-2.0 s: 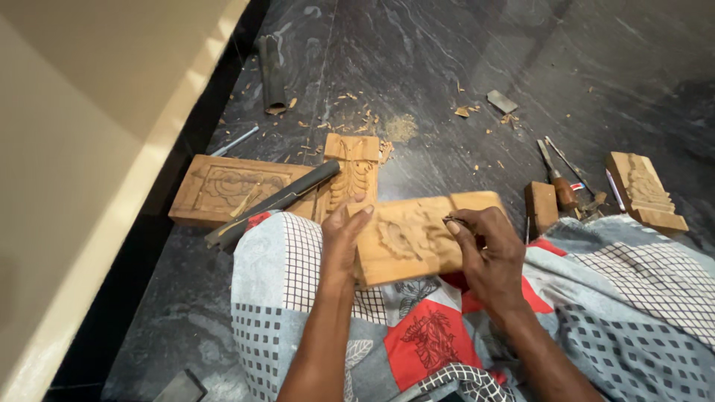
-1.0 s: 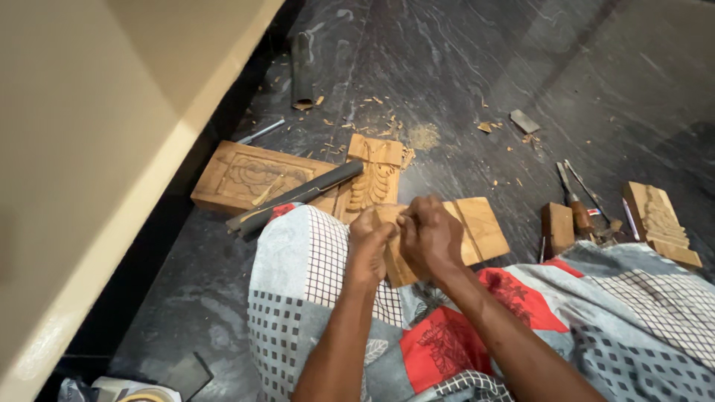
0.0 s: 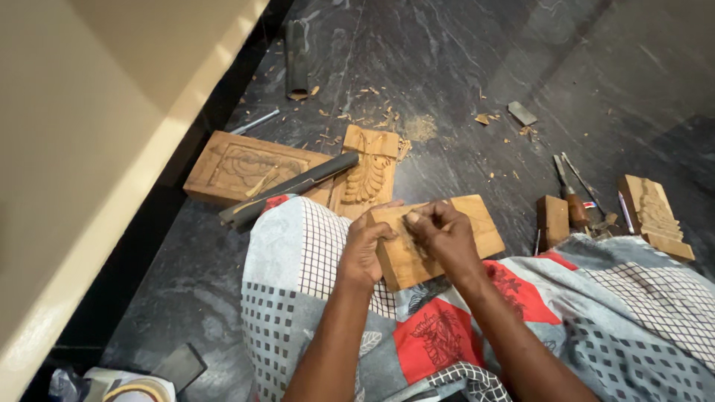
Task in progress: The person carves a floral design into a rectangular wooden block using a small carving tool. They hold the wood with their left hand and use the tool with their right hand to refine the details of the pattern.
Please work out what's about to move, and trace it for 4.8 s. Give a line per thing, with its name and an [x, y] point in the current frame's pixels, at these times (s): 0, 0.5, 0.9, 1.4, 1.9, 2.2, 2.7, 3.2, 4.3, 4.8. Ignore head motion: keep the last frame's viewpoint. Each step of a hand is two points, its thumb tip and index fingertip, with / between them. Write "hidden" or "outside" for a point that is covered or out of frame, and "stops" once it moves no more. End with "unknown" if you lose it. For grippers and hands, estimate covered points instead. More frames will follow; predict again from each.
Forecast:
rectangular wooden block with floral carving: [436, 240] [436, 242] [438, 242] [442, 248] [443, 252] [441, 254] [442, 253] [443, 249] [449, 242] [452, 241]
small dark carving tool: [408, 221] hidden hidden hidden hidden hidden hidden [441, 224] hidden hidden
left hand: [392, 235]/[401, 203] [391, 229]/[395, 207] [390, 233]/[398, 206] [392, 237]/[398, 214] [393, 237]/[399, 218] [392, 239]/[399, 220] [393, 236]/[400, 217] [392, 224]/[402, 207] [394, 207]/[391, 219] [396, 210]/[393, 223]
right hand: [412, 216]/[415, 222] [391, 212]/[403, 215] [392, 218]/[404, 219] [400, 213]/[411, 220] [402, 214]/[412, 218] [400, 220]/[410, 224] [420, 207]/[425, 213] [448, 223]/[446, 228] [404, 218]/[412, 223] [407, 222]/[418, 226]

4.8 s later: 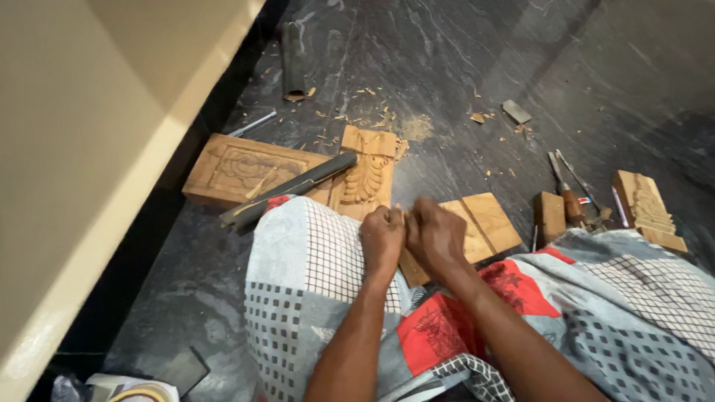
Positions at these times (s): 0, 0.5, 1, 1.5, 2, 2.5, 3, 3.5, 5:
rectangular wooden block with floral carving: [452, 237] [437, 220] [441, 222] [443, 222] [443, 223] [444, 223] [444, 221] [443, 218] [448, 224]
left hand: [397, 206]/[394, 220] [384, 200]/[386, 209] [386, 201]/[388, 211] [386, 203]/[389, 209] [387, 205]/[389, 214] [388, 203]/[391, 213] [389, 203]/[392, 207] [385, 201]/[386, 209] [390, 206]/[390, 215]
right hand: [408, 218]/[419, 222] [411, 232]/[421, 236] [403, 223]/[416, 230] [403, 213]/[415, 217] [405, 210]/[415, 215] [407, 211]/[416, 216] [407, 210]/[416, 214] [406, 217]/[413, 222] [402, 214]/[410, 216]

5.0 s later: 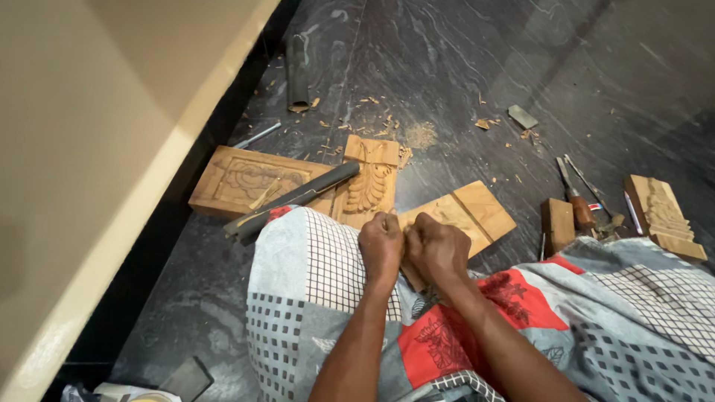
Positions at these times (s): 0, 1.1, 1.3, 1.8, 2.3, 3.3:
rectangular wooden block with floral carving: [449, 231] [427, 226] [425, 227] [426, 221] [423, 219] [422, 215]
left hand: [390, 213]/[391, 222] [385, 198]/[379, 187] [380, 189]/[389, 185] [382, 187]/[383, 184] [378, 192]/[379, 184] [374, 189]/[375, 181]
right hand: [402, 221]/[411, 223] [409, 198]/[410, 209] [400, 205]/[403, 210] [384, 211]/[395, 210] [380, 212]/[388, 215] [381, 223]/[390, 226]

